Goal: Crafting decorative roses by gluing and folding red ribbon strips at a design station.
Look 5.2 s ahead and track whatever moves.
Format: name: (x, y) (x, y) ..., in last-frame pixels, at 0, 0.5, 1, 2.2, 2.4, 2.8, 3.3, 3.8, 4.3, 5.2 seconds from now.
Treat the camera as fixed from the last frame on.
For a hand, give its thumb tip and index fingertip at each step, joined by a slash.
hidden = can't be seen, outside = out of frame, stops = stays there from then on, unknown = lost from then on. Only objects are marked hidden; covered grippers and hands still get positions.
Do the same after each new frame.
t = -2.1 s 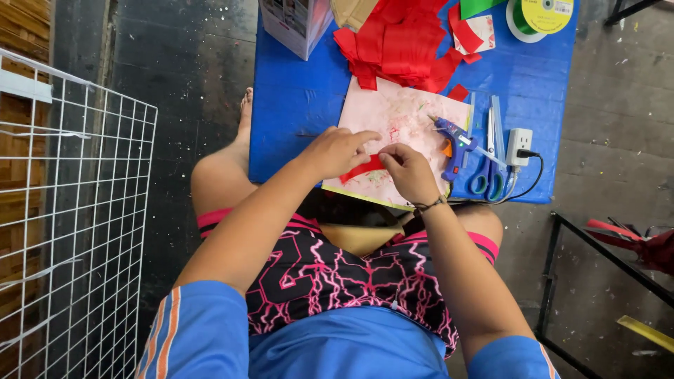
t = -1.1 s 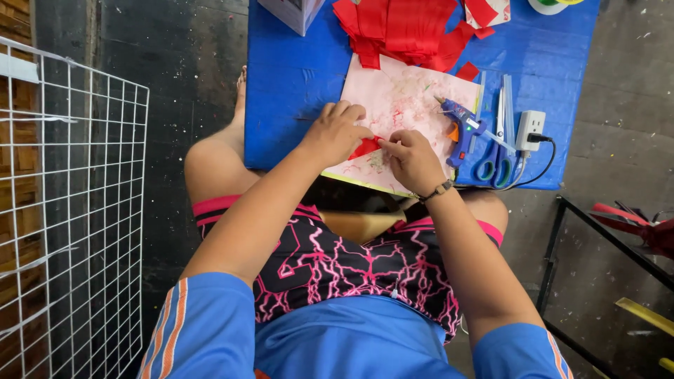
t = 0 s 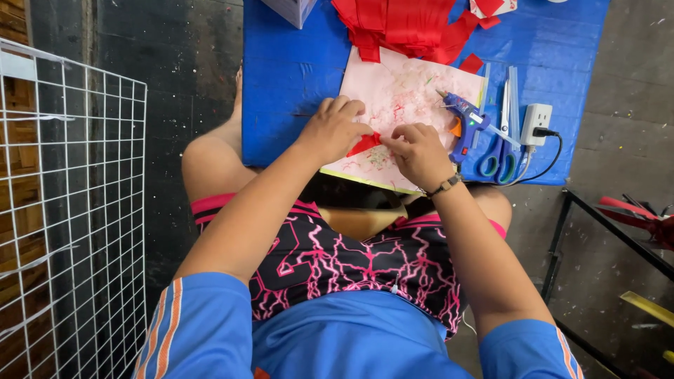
red ribbon strip: (364, 144) (366, 147) (365, 146) (363, 125) (372, 130) (380, 133) (384, 131) (389, 131) (391, 129) (405, 133)
left hand: (360, 138)/(367, 134) (365, 134)/(375, 140) (366, 130)/(371, 142) (354, 115)/(348, 96) (366, 129)/(354, 100) (379, 136)/(366, 102) (382, 137)/(370, 101) (388, 146)/(370, 99) (389, 143)/(373, 96) (396, 148)/(383, 100)
right hand: (394, 146)/(383, 142) (393, 152)/(384, 146) (397, 149)/(388, 146) (405, 149)/(410, 129) (381, 160)/(383, 150) (385, 150)/(390, 142) (391, 150)/(391, 153) (392, 148)/(392, 154) (402, 153)/(399, 162) (407, 154)/(411, 156)

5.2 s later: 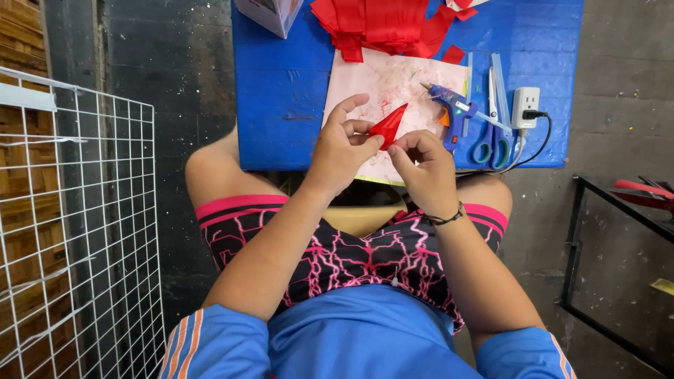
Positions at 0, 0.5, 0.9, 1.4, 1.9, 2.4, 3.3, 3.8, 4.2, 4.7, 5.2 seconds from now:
red ribbon strip: (388, 126) (393, 132) (387, 128) (389, 147) (388, 150) (383, 143) (391, 166) (397, 163) (391, 159) (385, 164) (381, 159)
left hand: (380, 141)/(364, 97) (382, 145)/(369, 96) (378, 141)/(365, 99) (386, 143)/(388, 138) (384, 139)/(389, 135) (379, 132)/(384, 126) (393, 142)/(396, 148) (397, 143)/(399, 144) (357, 142)/(387, 153) (295, 123)/(307, 136) (363, 163)/(383, 167)
right hand: (392, 147)/(396, 148) (389, 147)/(394, 145) (398, 149)/(395, 136) (403, 126)/(404, 122) (402, 149)/(397, 146) (424, 152)/(410, 135) (393, 159)/(397, 162) (407, 161)/(409, 170) (406, 166)/(408, 178) (398, 174)/(399, 186) (397, 166)/(393, 178)

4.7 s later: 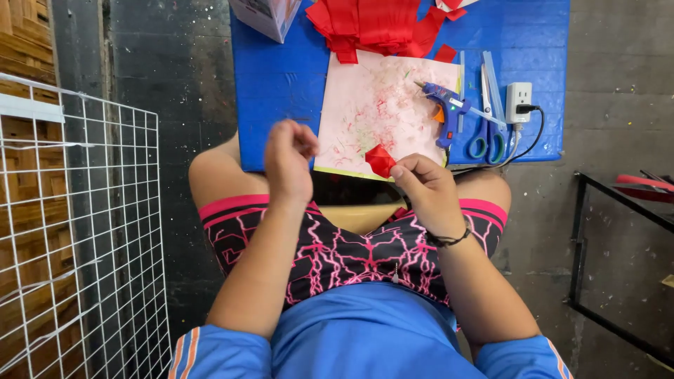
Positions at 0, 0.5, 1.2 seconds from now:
red ribbon strip: (380, 161) (376, 157) (347, 155)
left hand: (292, 124)/(303, 136) (359, 161)/(379, 164) (344, 156)/(348, 162)
right hand: (393, 170)/(395, 182) (392, 163)/(389, 175) (448, 128)/(459, 128)

